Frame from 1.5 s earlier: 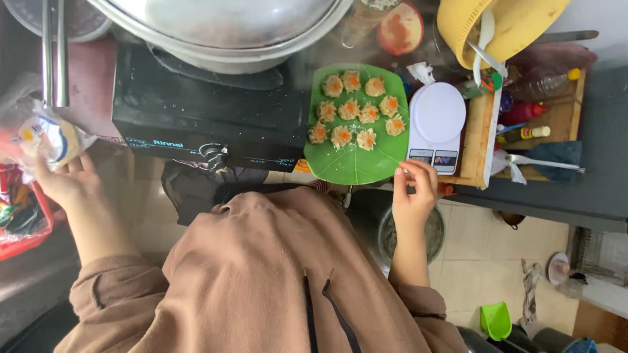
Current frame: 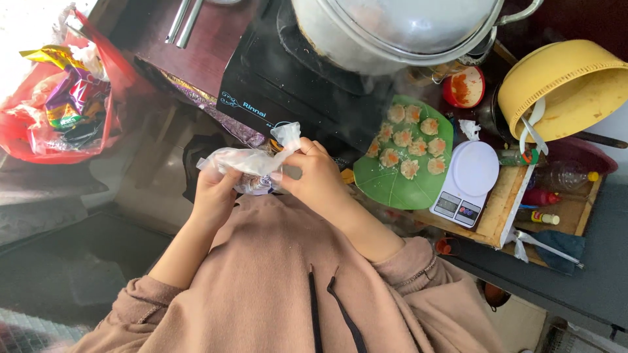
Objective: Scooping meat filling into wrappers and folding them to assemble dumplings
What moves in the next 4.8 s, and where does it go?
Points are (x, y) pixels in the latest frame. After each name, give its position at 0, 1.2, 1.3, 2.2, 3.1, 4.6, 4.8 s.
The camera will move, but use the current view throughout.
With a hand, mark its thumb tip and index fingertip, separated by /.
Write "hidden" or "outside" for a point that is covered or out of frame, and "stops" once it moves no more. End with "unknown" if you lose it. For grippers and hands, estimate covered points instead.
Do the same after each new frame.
plastic packet of dumpling wrappers: (247, 165) (293, 176) (300, 176) (352, 184) (418, 199) (202, 48) (202, 48)
left hand: (240, 162)/(242, 157) (254, 165)/(286, 167) (267, 167)/(293, 169) (325, 166)/(349, 176) (397, 202)/(393, 189) (186, 90)/(188, 86) (356, 167)/(367, 159)
right hand: (275, 175)/(279, 164) (308, 172)/(311, 158) (313, 175)/(316, 153) (340, 201)/(346, 192) (422, 206)/(422, 204) (438, 175)/(439, 160) (427, 170)/(428, 161)

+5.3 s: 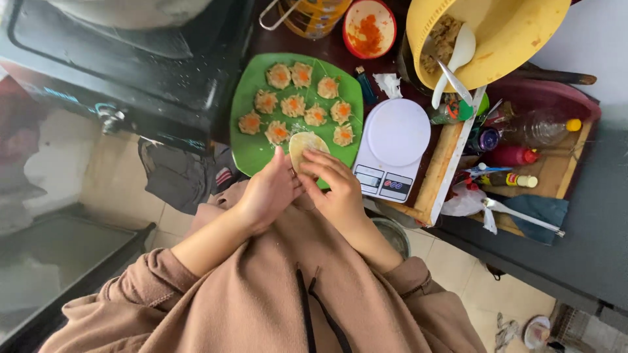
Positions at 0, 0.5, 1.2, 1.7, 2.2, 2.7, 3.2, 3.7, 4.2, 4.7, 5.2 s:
round dumpling wrapper: (308, 151) (321, 164) (325, 164) (319, 172) (275, 170) (316, 193) (353, 114) (381, 71) (387, 65) (401, 58) (383, 68)
metal fork: (452, 79) (452, 79) (452, 79) (452, 79) (452, 79) (452, 79) (432, 63) (450, 51) (433, 59) stops
left hand: (279, 147)/(313, 150) (293, 159)/(330, 162) (307, 165)/(333, 164) (312, 183)/(321, 164) (275, 171)/(274, 165) (291, 170)/(314, 162) (356, 102)/(367, 81) (389, 60)/(393, 37) (394, 56)/(398, 32) (415, 45)/(421, 23) (389, 56)/(391, 43)
right hand: (299, 173)/(299, 166) (323, 182)/(320, 178) (326, 182)/(324, 179) (348, 158)/(345, 156) (336, 170)/(342, 148) (325, 187)/(334, 177) (460, 80)/(483, 74) (451, 79)/(449, 64) (428, 88)/(426, 74) (421, 89)/(417, 77) (447, 88)/(441, 73)

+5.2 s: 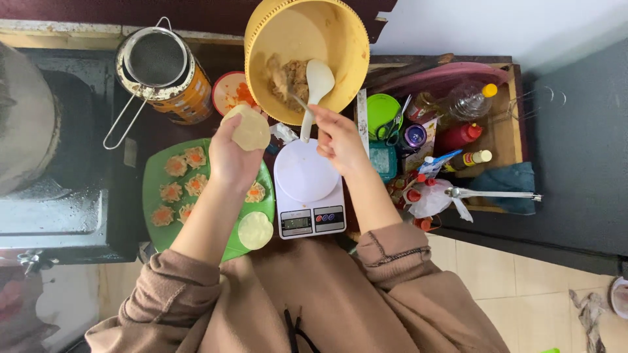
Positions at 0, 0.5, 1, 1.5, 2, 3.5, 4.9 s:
round dumpling wrapper: (246, 128) (280, 122) (294, 126) (298, 127) (298, 123) (295, 132) (292, 133)
metal fork: (299, 101) (307, 138) (319, 135) (327, 144) (332, 141) (329, 137) (322, 150)
scoop of meat filling: (279, 78) (276, 97) (294, 108) (295, 116) (292, 111) (297, 129) (288, 133)
left hand: (240, 120)/(247, 105) (257, 112)/(278, 101) (272, 111)/(296, 100) (274, 109)/(300, 101) (269, 101)/(295, 91) (280, 118)/(299, 111) (270, 119)/(293, 111)
right hand: (318, 120)/(310, 108) (326, 152)/(312, 140) (335, 165)/(330, 152) (343, 169)/(339, 158) (355, 172)/(351, 162) (364, 157)/(354, 148) (349, 173)/(338, 162)

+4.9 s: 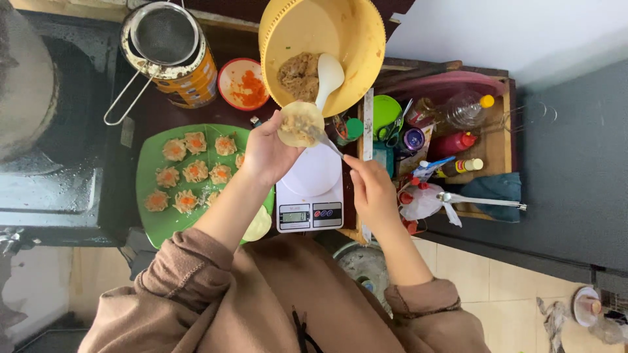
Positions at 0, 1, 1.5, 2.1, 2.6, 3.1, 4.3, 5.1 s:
round dumpling wrapper: (300, 125) (306, 191) (307, 166) stops
metal fork: (330, 144) (324, 107) (324, 107) (324, 107) (316, 98) (320, 77) hidden (341, 133)
large yellow bowl: (322, 53) (322, 53) (322, 53) (322, 53) (322, 53) (322, 53) (318, 67) (320, 80)
scoop of meat filling: (297, 125) (306, 192) (306, 166) stops
left hand: (279, 109)/(301, 103) (291, 157)/(316, 169) (290, 142)/(295, 151) (197, 198)/(209, 189) (222, 209)/(232, 200) (238, 198)/(248, 188) (284, 93)/(266, 58) (259, 111)/(258, 89)
right hand: (356, 169)/(346, 157) (320, 184)/(319, 180) (323, 171)/(322, 165) (348, 206)/(349, 207) (334, 124)/(333, 110) (340, 102)/(335, 91) (318, 118)/(310, 115) (358, 159)/(350, 150)

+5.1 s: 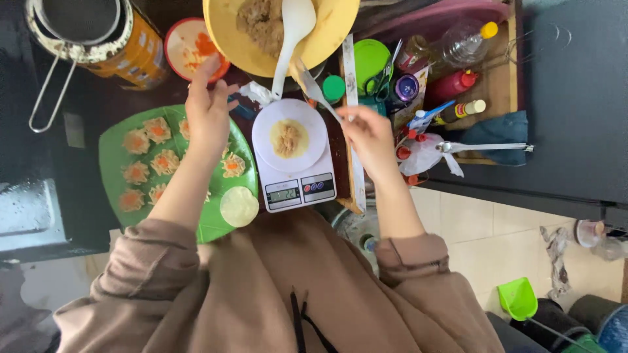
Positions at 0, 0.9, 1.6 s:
metal fork: (319, 96) (317, 155) (312, 151)
left hand: (218, 84)/(212, 56) (241, 157)/(255, 141) (248, 157)/(261, 141)
right hand: (342, 124)/(332, 115) (339, 177)/(331, 168) (333, 172)/(325, 163)

